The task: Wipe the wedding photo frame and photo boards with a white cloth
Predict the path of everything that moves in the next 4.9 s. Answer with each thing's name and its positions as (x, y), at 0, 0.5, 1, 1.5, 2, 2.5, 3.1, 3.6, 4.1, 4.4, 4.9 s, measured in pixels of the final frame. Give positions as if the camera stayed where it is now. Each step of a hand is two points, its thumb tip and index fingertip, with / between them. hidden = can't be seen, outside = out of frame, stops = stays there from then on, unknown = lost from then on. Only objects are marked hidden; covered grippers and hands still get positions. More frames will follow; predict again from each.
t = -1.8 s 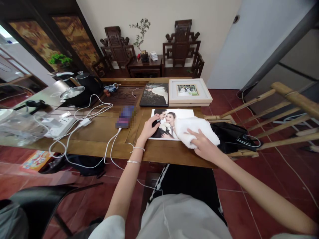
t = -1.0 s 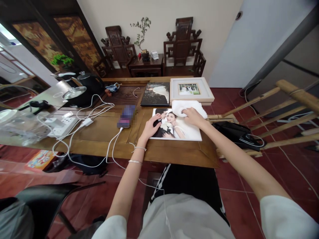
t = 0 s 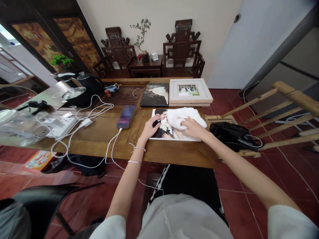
white cloth: (186, 118) (184, 118) (183, 130) (181, 111) (183, 135) (179, 114) (192, 130) (177, 125) (215, 126) (200, 145) (227, 118)
white wedding photo board with gold stand: (174, 125) (174, 124) (174, 124) (174, 125) (174, 124) (174, 124) (174, 124) (173, 121) (190, 109) (182, 124) (172, 134)
left hand: (160, 123)/(162, 118) (160, 123)/(162, 118) (159, 122)/(162, 117) (159, 123)/(162, 115) (158, 121)/(161, 116) (158, 119)/(160, 114) (160, 121)/(161, 116) (148, 105)/(152, 98) (160, 119)/(161, 118) (154, 120)/(155, 120) (153, 119)/(153, 120)
right hand: (186, 129)/(179, 129) (181, 129)/(175, 128) (185, 144)/(175, 143) (175, 119)/(172, 120) (186, 150)/(175, 151) (174, 122)/(168, 122) (198, 144)/(189, 147) (171, 139)/(171, 143) (202, 115)/(206, 111) (224, 119)/(204, 116) (231, 116)/(235, 112)

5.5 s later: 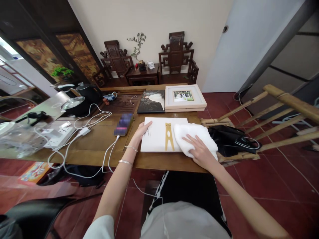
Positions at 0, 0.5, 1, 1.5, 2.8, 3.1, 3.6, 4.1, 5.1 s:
white cloth: (195, 139) (195, 138) (194, 137) (194, 138) (195, 145) (190, 125) (191, 129) (190, 131) (194, 143)
left hand: (153, 122)/(152, 123) (158, 131)/(148, 120) stops
right hand: (196, 152)/(191, 157) (193, 151)/(187, 153) (193, 151)/(187, 153) (193, 151)/(187, 153) (196, 162)/(188, 163) (188, 135)/(181, 133) (188, 142)/(181, 141) (189, 143)/(181, 142) (195, 157)/(187, 158)

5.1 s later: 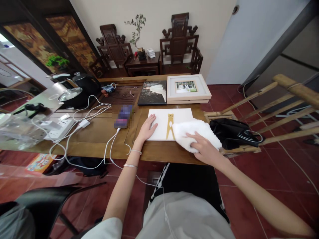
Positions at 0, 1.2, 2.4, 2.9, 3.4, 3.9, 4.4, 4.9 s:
white cloth: (196, 135) (194, 127) (193, 123) (192, 112) (196, 132) (191, 115) (195, 129) (182, 114)
right hand: (197, 150)/(189, 151) (194, 140)/(186, 140) (193, 135)/(186, 134) (189, 121)/(183, 119) (197, 145)/(188, 144) (188, 126)/(181, 124) (195, 142)/(186, 141) (178, 125)/(169, 122)

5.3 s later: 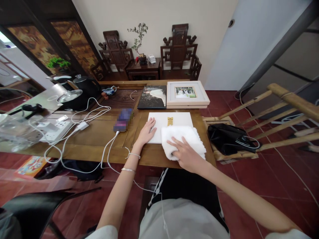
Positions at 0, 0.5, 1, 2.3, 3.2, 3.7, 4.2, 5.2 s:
white cloth: (182, 142) (177, 117) (177, 145) (174, 133) (173, 134) (160, 112) (190, 115) (190, 112)
right hand: (182, 156)/(173, 158) (173, 126)/(165, 123) (171, 158)/(164, 159) (170, 145)/(161, 144) (171, 145)/(164, 147) (155, 118)/(151, 118) (186, 118)/(180, 117) (189, 117)/(181, 116)

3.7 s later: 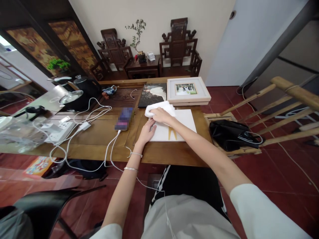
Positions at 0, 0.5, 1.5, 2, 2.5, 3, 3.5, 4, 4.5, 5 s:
white cloth: (160, 110) (191, 111) (190, 109) (199, 139) (192, 112) (198, 139) (188, 114) (189, 134) (182, 117) (179, 131)
right hand: (156, 116)/(151, 116) (187, 115)/(180, 115) (189, 114)/(182, 114) (201, 151)/(189, 151) (191, 119)/(184, 118) (200, 153)/(190, 155) (185, 122)/(177, 120) (188, 148)/(178, 147) (179, 125)/(171, 124) (177, 142)/(167, 141)

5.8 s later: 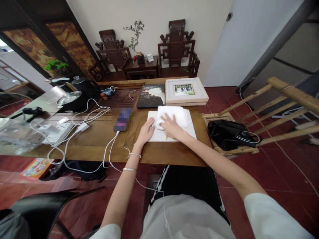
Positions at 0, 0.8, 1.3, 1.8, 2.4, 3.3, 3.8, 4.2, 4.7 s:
white cloth: (172, 118) (171, 116) (174, 141) (172, 118) (168, 137) (159, 110) (188, 112) (194, 134) (187, 109)
left hand: (154, 126)/(156, 119) (153, 126)/(156, 119) (153, 126)/(156, 119) (154, 125)/(156, 119) (146, 120)/(149, 114) (154, 126)/(156, 120) stops
right hand: (167, 128)/(160, 126) (166, 125)/(159, 123) (165, 154)/(161, 154) (167, 127)/(160, 125) (166, 149)/(160, 151) (154, 115)/(150, 115) (185, 119)/(178, 119) (196, 146)/(188, 149) (186, 116)/(179, 115)

